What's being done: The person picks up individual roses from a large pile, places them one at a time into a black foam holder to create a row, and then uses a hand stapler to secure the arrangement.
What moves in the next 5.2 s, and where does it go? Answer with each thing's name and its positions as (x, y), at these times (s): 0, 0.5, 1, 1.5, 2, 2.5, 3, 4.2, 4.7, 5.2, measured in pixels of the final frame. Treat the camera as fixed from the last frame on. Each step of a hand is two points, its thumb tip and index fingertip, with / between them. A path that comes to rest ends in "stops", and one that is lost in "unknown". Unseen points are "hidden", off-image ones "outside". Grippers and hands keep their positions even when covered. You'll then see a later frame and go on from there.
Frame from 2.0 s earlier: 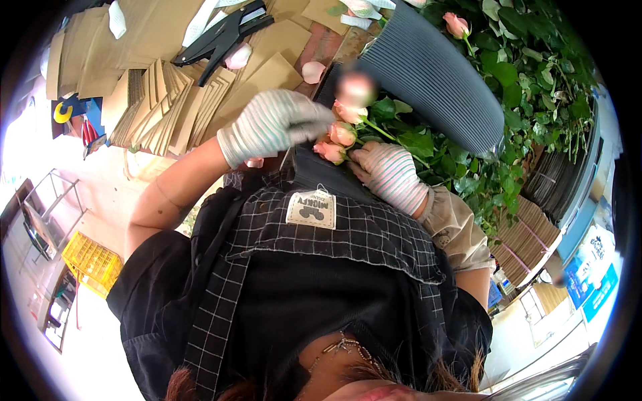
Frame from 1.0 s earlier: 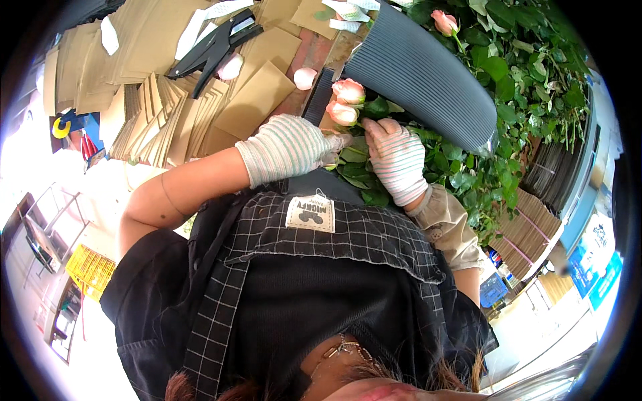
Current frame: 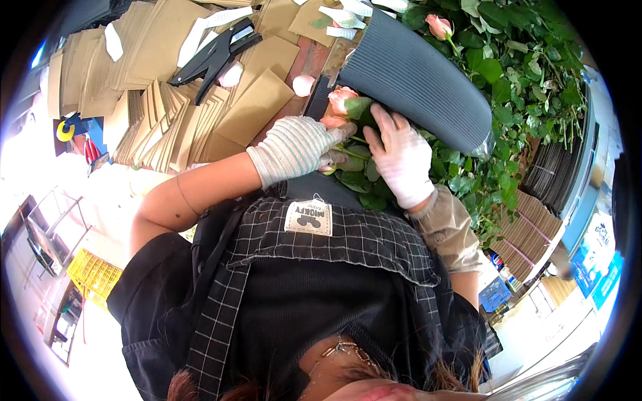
black corrugated wrapping sheet: (417, 82) (417, 82) (417, 82) (417, 82) (417, 82) (417, 82) (496, 75) (394, 139) (405, 102) (397, 130)
pink rose with leafy stem: (439, 28) (439, 28) (435, 38) (360, 102) (351, 99) (346, 105) stops
left hand: (345, 161)/(346, 130) (339, 158)/(351, 128) (333, 162)/(343, 139) (332, 157)/(347, 129) (334, 158)/(348, 131) (282, 113)/(288, 91) (413, 102)/(436, 38) (169, 199)/(163, 195) (194, 219)/(188, 214) (200, 197)/(189, 194)
right hand: (370, 130)/(371, 111) (372, 129)/(366, 111) (449, 60)/(455, 61) (392, 131)/(382, 106) (381, 122)/(370, 99) (356, 153)/(354, 115) (498, 273)/(536, 255) (363, 172)/(364, 120) (366, 165)/(364, 110) (372, 160)/(364, 114)

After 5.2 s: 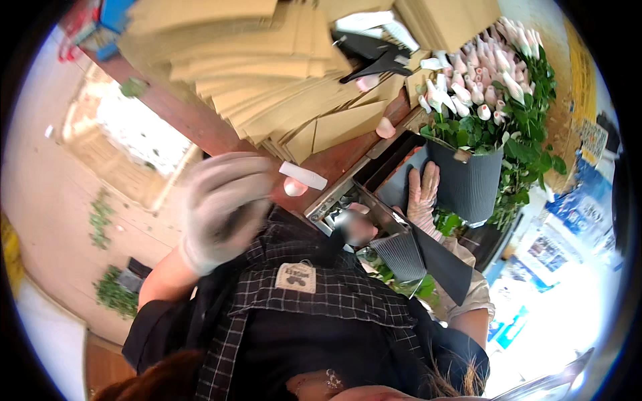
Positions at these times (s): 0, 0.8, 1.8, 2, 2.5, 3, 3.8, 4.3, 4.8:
black corrugated wrapping sheet: (401, 185) (483, 164) (472, 168) stops
pink rose with leafy stem: (455, 171) (455, 171) (455, 171) (455, 171) (455, 171) (455, 171) (424, 157) (419, 155) (413, 156)
pink rose with leafy stem: (389, 201) (389, 201) (389, 201) (389, 201) (386, 200) (372, 200) stops
left hand: (258, 192)/(266, 182) (526, 118)/(526, 99) (385, 142)/(394, 127) (385, 142)/(396, 128) (376, 138)/(383, 119) (374, 138)/(380, 119) (370, 134)/(377, 119) (374, 139)/(383, 126) (378, 138)/(387, 125)
right hand: (388, 206)/(415, 170) (518, 281)/(528, 270) (386, 190)/(392, 187) (385, 189)/(391, 187) (382, 215)/(388, 210) (374, 212)/(377, 208) (395, 176)/(401, 177) (410, 172)/(412, 171) (407, 175)/(409, 173)

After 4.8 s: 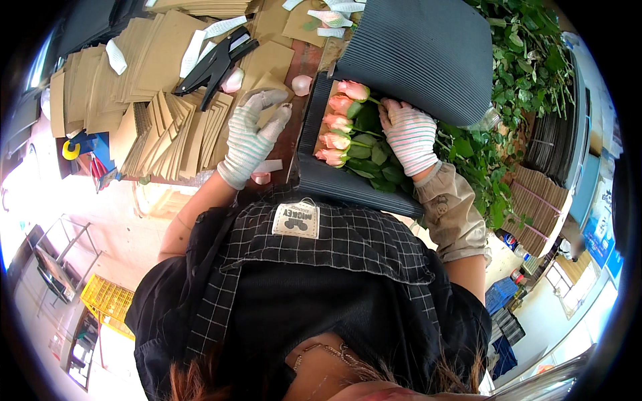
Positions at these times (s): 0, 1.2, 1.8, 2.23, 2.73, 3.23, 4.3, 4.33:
black corrugated wrapping sheet: (419, 60) (419, 60) (417, 40) (361, 115) (350, 107) (375, 170) (399, 119) (397, 123)
small brown cardboard piece: (122, 134) (122, 134) (122, 134) (122, 134) (138, 121) (342, 111) (353, 120) (353, 121)
left hand: (282, 110)/(282, 95) (294, 94)/(298, 81) (353, 29)/(355, 10) (313, 145)/(333, 138) (145, 148)/(129, 113) (305, 112)/(298, 105) (336, 131)/(357, 89) (336, 133)/(358, 90)
right hand: (380, 109)/(385, 104) (364, 99)/(369, 92) (380, 115)/(381, 96) (384, 167)/(369, 115) (370, 152)/(357, 108) (370, 148)/(365, 119) (366, 190)/(353, 154) (359, 192)/(351, 156)

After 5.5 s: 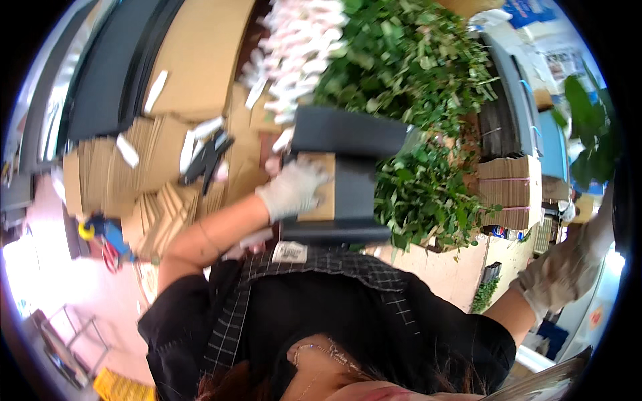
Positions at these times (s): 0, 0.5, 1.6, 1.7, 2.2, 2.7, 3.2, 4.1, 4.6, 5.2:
small brown cardboard piece: (321, 186) (313, 174) (307, 173) stops
pink rose with leafy stem: (590, 130) (313, 221) (336, 212) (340, 212) (336, 210) (330, 217) (303, 219) stops
pink rose with leafy stem: hidden hidden hidden hidden (373, 72) (345, 190) (313, 203) (304, 204) stops
white mesh bud sleeve: hidden (296, 222) (257, 201) (255, 204) (253, 198) (251, 196) (252, 194) hidden hidden hidden
white mesh bud sleeve: hidden hidden hidden hidden (297, 69) (310, 194) (305, 204) (217, 176) hidden hidden
left hand: (317, 205)/(325, 178) (315, 198)/(307, 195) (308, 230)/(311, 219) (309, 232)/(314, 222) (310, 224)/(313, 214) (299, 223)/(308, 213) (296, 230)/(307, 221) (271, 212)/(271, 199) (278, 196)/(274, 189) (287, 193)/(280, 192)
right hand: (500, 137)/(496, 118) (345, 226)/(344, 219) (353, 212)/(349, 208) (355, 147)/(341, 140) (419, 80)/(405, 66) (396, 191)/(383, 168) (333, 202)/(327, 191) (330, 209)/(323, 198) (330, 207)/(322, 194) (324, 222)/(335, 215)

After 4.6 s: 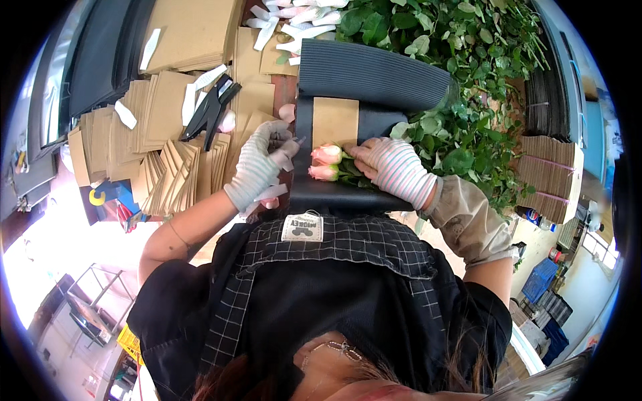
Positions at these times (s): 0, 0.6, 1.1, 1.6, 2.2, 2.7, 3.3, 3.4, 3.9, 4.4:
pink rose with leafy stem: (325, 173) (325, 173) (324, 173) (342, 178) (323, 176) (343, 180) hidden hidden hidden hidden
pink rose with leafy stem: (329, 154) (328, 155) (327, 154) (330, 154) (324, 156) (350, 161) hidden hidden hidden hidden
left hand: (298, 144)/(296, 135) (311, 142)/(305, 139) (308, 142)/(300, 135) (312, 180)/(327, 176) (305, 142)/(309, 130) (331, 184)/(334, 151) (318, 172)/(332, 166) (316, 173)/(328, 166) (322, 172)/(333, 164) (316, 168)/(333, 157)
right hand: (359, 163)/(352, 147) (350, 180)/(364, 173) (346, 178)/(355, 174) (357, 155)/(353, 141) (354, 165)/(344, 150) (388, 170)/(389, 155) outside outside outside unknown

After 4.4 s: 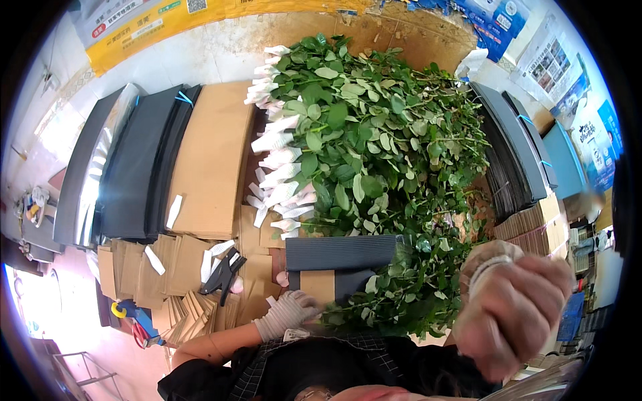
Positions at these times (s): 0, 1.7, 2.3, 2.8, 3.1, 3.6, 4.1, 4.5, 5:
pink rose with leafy stem: hidden (338, 292) (325, 295) (318, 294) (329, 296) (370, 285) (375, 285) (366, 286) (372, 286)
pink rose with leafy stem: hidden hidden hidden hidden hidden hidden (325, 131) (325, 131) (513, 30)
white mesh bud sleeve: hidden (324, 296) (317, 297) (249, 289) hidden hidden hidden hidden hidden
left hand: (309, 319)/(322, 309) (312, 316)/(322, 304) (307, 308)/(305, 292) (295, 314)/(294, 301) (316, 319)/(322, 302) (312, 315)/(322, 301) (319, 318)/(326, 302) (315, 322)/(322, 302) (320, 318)/(327, 302)
right hand: (480, 303)/(479, 308) (369, 284)/(358, 277) (341, 295)/(328, 287) (341, 295)/(327, 284) (341, 301)/(327, 289) (420, 265)/(416, 257) (426, 283)/(426, 276) (356, 133)/(342, 119) (525, 38)/(531, 34)

